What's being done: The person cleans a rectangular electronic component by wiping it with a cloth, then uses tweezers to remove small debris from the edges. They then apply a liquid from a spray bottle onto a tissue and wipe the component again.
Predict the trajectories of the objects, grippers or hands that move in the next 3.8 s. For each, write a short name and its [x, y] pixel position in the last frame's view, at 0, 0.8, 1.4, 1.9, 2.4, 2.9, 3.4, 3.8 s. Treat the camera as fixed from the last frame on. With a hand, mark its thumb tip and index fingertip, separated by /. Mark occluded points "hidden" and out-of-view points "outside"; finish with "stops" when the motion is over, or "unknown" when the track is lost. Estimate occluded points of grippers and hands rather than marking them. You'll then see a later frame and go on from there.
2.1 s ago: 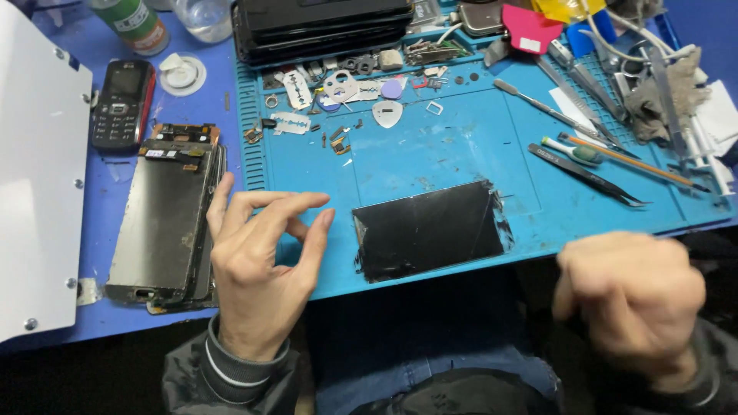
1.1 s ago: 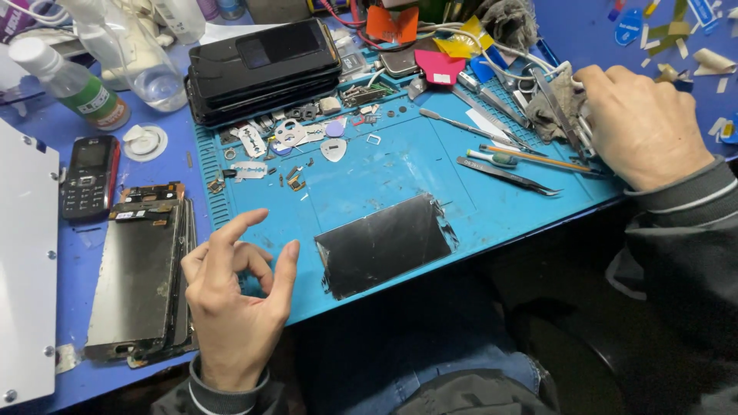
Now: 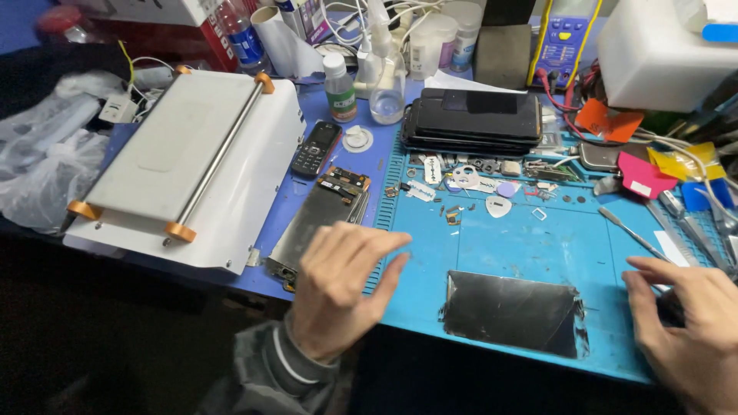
white paper roll with cardboard core: [278, 41] [295, 38] outside [592, 210] [610, 268] [655, 284] [624, 220] [513, 338]
white tissue: hidden hidden hidden hidden hidden [502, 303] [603, 401] [434, 265]
left hand: [401, 248]/[404, 237] [278, 42]/outside outside [469, 256]/[410, 142] [503, 291]/[459, 169] [529, 315]/[542, 311] [552, 399]/[627, 375] [402, 286]/[422, 239]
right hand: [633, 286]/[640, 263] [634, 278]/[636, 261] [633, 283]/[637, 261] [627, 302]/[631, 205] [694, 304]/[627, 247] [722, 343]/[665, 279] [714, 262]/[656, 208] [549, 344]/[552, 361]

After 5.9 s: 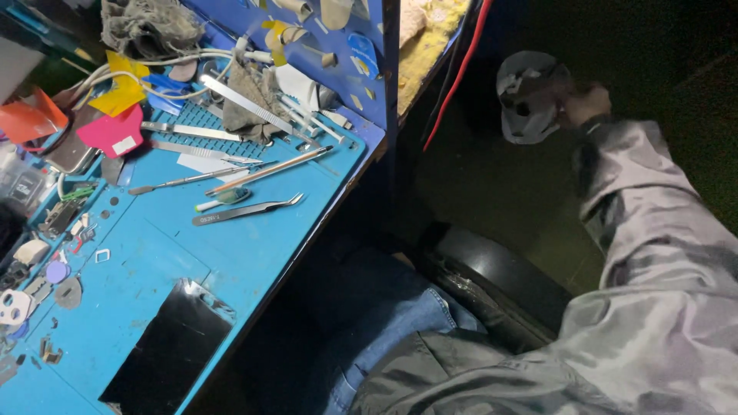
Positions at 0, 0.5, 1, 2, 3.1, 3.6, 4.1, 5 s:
right hand: [559, 95]/[577, 95] [441, 300]/[429, 316] outside outside outside unknown

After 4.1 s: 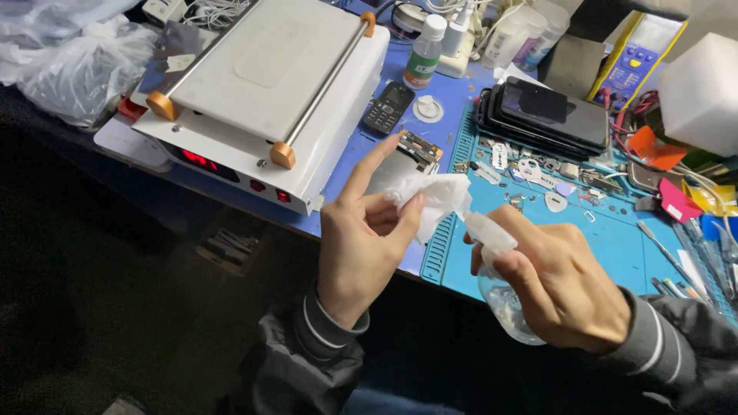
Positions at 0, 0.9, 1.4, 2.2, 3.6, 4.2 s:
white tissue: [431, 198] [440, 206] [455, 209] [737, 326] [566, 262] [557, 276]
clear spray bottle: [505, 288] [476, 54] [468, 53] hidden hidden hidden
left hand: [421, 209]/[399, 138] [428, 220]/[423, 192] [441, 227]/[426, 204] [566, 326]/[567, 247] [559, 324]/[553, 230] [558, 333]/[553, 222]
right hand: [494, 252]/[473, 252] [494, 14]/outside [507, 163]/[490, 113] outside [580, 308]/[560, 264] [582, 324]/[558, 276]

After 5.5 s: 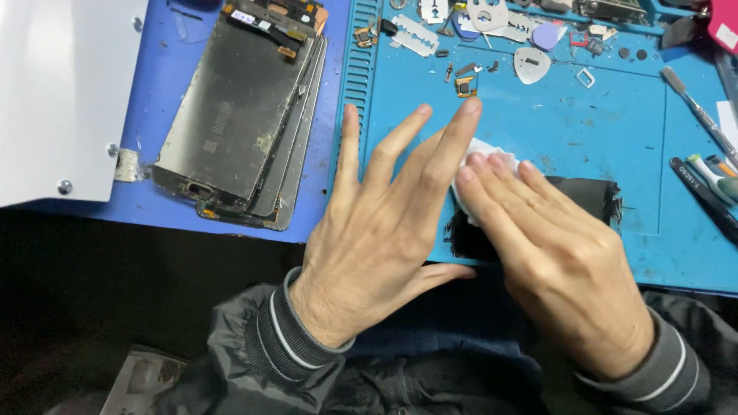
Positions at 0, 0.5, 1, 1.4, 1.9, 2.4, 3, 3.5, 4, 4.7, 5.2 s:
white tissue: [484, 164] [511, 160] [522, 175] [471, 227] [484, 198] [544, 189] [507, 235] [546, 206] [576, 202] [567, 165] [566, 180]
left hand: [467, 279]/[469, 126] [468, 281]/[476, 132] [456, 269]/[487, 139] [453, 273]/[481, 144] [464, 266]/[486, 141] [462, 263]/[483, 151] [477, 269]/[485, 153] [481, 266]/[486, 158] [475, 274]/[490, 151] [463, 277]/[493, 151] [472, 279]/[495, 148]
right hand: [493, 238]/[471, 170] [521, 252]/[491, 186] [530, 245]/[492, 196] [495, 280]/[465, 228] [515, 266]/[484, 211] [558, 273]/[525, 210] [529, 297]/[508, 240] [571, 281]/[544, 217] [578, 288]/[556, 226] [562, 244]/[540, 194] [555, 260]/[551, 196]

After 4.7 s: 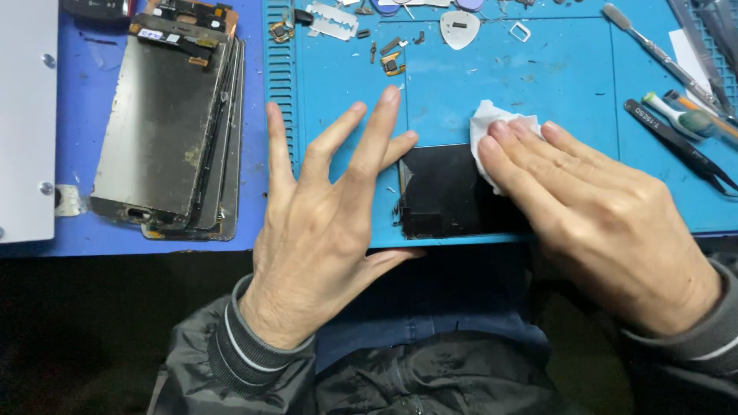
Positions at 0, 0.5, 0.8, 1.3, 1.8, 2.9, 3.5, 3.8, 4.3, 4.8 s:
white tissue: [496, 129] [493, 144] [537, 138] [508, 195] [530, 188] [558, 200] [559, 204] [594, 207] [599, 191] [607, 152]
left hand: [422, 258]/[412, 130] [430, 259]/[410, 126] [436, 255]/[405, 120] [427, 254]/[409, 112] [441, 253]/[405, 106] [447, 258]/[402, 102] [448, 256]/[408, 103] [446, 259]/[406, 104] [444, 256]/[404, 100] [440, 257]/[406, 103]
right hand: [512, 209]/[474, 163] [501, 226]/[479, 162] [530, 212]/[509, 153] [534, 250]/[508, 186] [545, 241]/[531, 183] [562, 252]/[560, 195] [562, 260]/[558, 198] [585, 268]/[587, 201] [582, 259]/[592, 191] [583, 226]/[596, 168]

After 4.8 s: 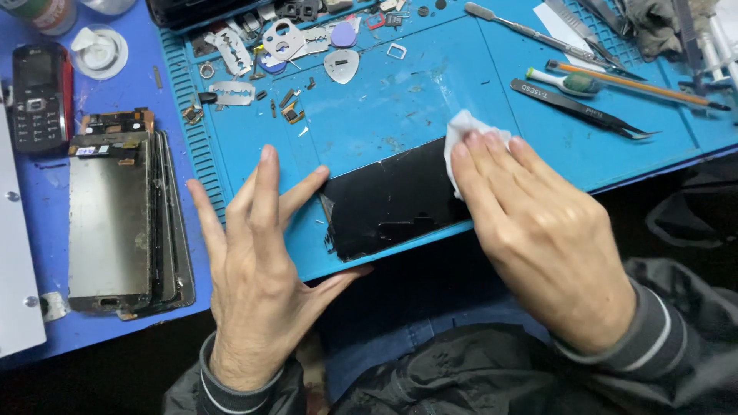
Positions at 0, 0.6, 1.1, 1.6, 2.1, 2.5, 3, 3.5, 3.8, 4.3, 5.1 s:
white tissue: [470, 136] [494, 190] [347, 240] [482, 181] [439, 193] [331, 230] [407, 185] [433, 162] [304, 201] [347, 169] [301, 200]
left hand: [377, 268]/[269, 156] [383, 267]/[271, 158] [368, 258]/[285, 163] [385, 268]/[274, 160] [383, 274]/[272, 167] [366, 268]/[297, 172] [371, 275]/[299, 172] [370, 270]/[287, 175] [362, 269]/[274, 174] [365, 278]/[273, 171] [352, 275]/[264, 170]
right hand: [479, 206]/[467, 153] [505, 262]/[482, 197] [370, 292]/[349, 251] [488, 246]/[463, 193] [461, 252]/[430, 206] [360, 282]/[332, 237] [436, 245]/[401, 197] [471, 209]/[425, 170] [330, 258]/[300, 216] [378, 213]/[344, 175] [322, 253]/[287, 213]

